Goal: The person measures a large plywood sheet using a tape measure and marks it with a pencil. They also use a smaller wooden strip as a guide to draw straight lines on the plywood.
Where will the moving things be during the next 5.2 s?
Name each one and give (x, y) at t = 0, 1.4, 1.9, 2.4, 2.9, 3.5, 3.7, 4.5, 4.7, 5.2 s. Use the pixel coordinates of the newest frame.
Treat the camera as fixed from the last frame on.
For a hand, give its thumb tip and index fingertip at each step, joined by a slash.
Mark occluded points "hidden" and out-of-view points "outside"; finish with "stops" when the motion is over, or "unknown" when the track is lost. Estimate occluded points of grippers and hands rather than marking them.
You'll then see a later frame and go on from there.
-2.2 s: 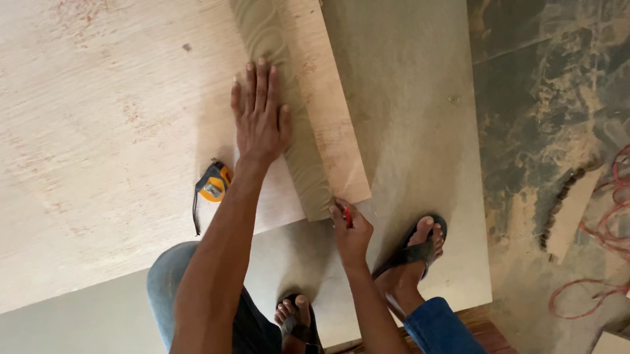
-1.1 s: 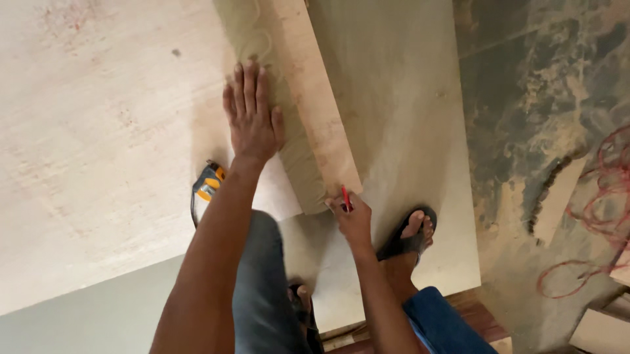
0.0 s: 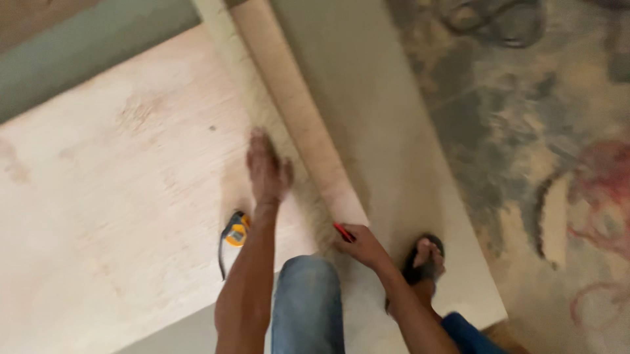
yellow and black tape measure: (236, 230) (430, 185) (346, 197) (343, 300) hidden hidden hidden hidden hidden hidden
red pencil: (344, 232) (544, 247) (388, 199) (409, 349) hidden hidden hidden hidden hidden hidden
olive patterned wooden strip: (268, 123) (482, 164) (482, 164) hidden hidden hidden hidden hidden hidden hidden
left hand: (288, 160)/(264, 136) (443, 192)/(433, 175) (336, 192)/(349, 185) (343, 315)/(349, 288) unknown
right hand: (332, 245)/(339, 244) (551, 235)/(523, 225) (366, 194)/(357, 182) outside/(305, 348) unknown

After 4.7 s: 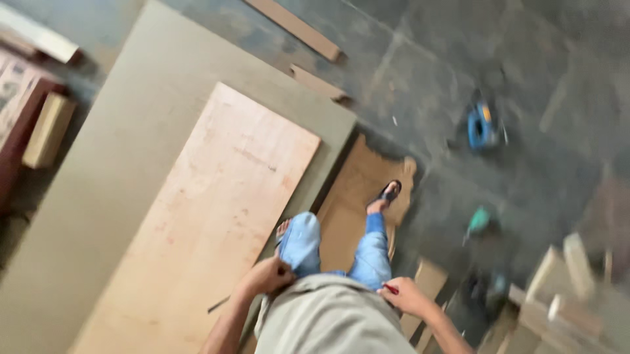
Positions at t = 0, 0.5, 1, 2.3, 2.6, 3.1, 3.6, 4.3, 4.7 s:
yellow and black tape measure: hidden (355, 199) (309, 166) (286, 199) stops
red pencil: (390, 288) (397, 162) (318, 153) (319, 137) (323, 129) (319, 144) stops
left hand: (291, 280)/(281, 281) (363, 196)/(346, 192) (315, 162)/(304, 161) (300, 166)/(298, 165) stops
right hand: (380, 292)/(390, 298) (401, 167)/(391, 169) (317, 161)/(308, 157) (314, 137)/(312, 135) (316, 130)/(312, 131) (314, 146)/(312, 147) stops

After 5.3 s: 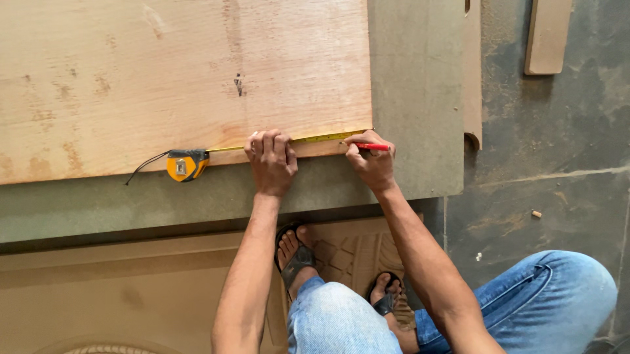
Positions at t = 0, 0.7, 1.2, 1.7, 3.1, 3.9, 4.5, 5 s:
yellow and black tape measure: (187, 164) (186, 164) (186, 165) (190, 135) outside outside stops
red pencil: (369, 146) (369, 147) (396, 144) (393, 114) outside outside outside outside
left hand: (289, 144)/(286, 139) (289, 145)/(287, 139) (285, 143)/(285, 132) (206, 143)/(197, 120) outside outside stops
right hand: (352, 143)/(349, 139) (353, 144)/(349, 141) (381, 132)/(377, 123) (384, 108)/(379, 102) outside outside outside outside

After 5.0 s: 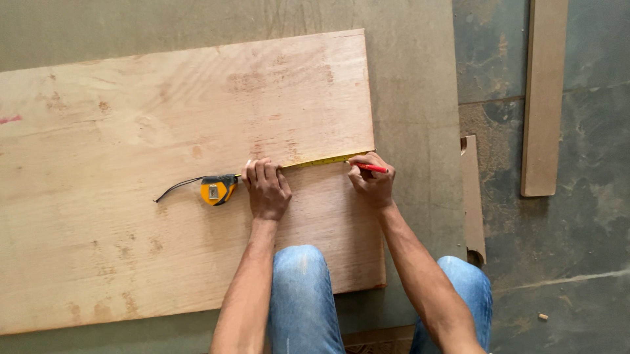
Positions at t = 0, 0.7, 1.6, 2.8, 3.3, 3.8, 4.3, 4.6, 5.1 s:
yellow and black tape measure: (218, 189) (217, 189) (218, 189) (210, 191) (197, 196) (140, 244) stops
red pencil: (368, 166) (368, 166) (370, 167) (462, 168) (566, 168) (528, 252) outside outside outside
long plain brown wooden strip: (544, 93) (544, 93) (544, 93) (544, 93) (522, 101) (510, 126) (444, 219) (437, 222) (466, 240)
left hand: (279, 170)/(275, 165) (279, 171)/(276, 164) (279, 172)/(276, 165) (248, 172)/(243, 167) (215, 205)/(188, 200) (230, 227)/(211, 214) (441, 330)/(434, 327) outside/(428, 349) outside
right hand: (356, 164)/(353, 160) (356, 164)/(353, 161) (357, 165)/(353, 161) (454, 153)/(447, 144) (515, 169)/(563, 162) (578, 259)/(501, 228) outside outside outside

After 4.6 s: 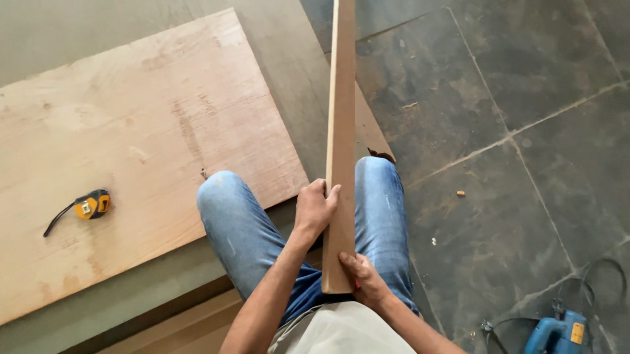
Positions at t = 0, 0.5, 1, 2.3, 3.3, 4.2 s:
red pencil: (356, 283) (393, 233) (479, 165) (324, 219) (313, 112) (309, 192)
long plain brown wooden strip: (342, 138) (359, 131) (410, 114) (242, 113) (158, 209) (235, 118)
left hand: (336, 187)/(328, 192) (351, 171)/(362, 175) (374, 94)/(413, 115) (239, 150)/(229, 141) outside (213, 150)/(196, 129)
right hand: (343, 253)/(331, 255) (376, 289)/(379, 233) (413, 221)/(454, 160) (303, 230)/(301, 199) (301, 156)/(303, 108) (277, 219)/(299, 190)

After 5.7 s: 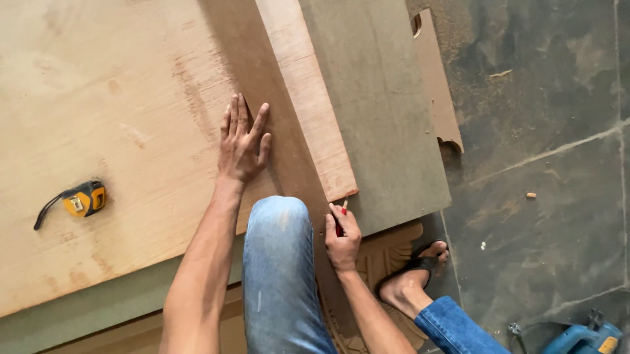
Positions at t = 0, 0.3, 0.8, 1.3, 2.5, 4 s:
long plain brown wooden strip: (271, 108) (272, 109) (276, 116) (284, 131) (285, 132) (286, 136)

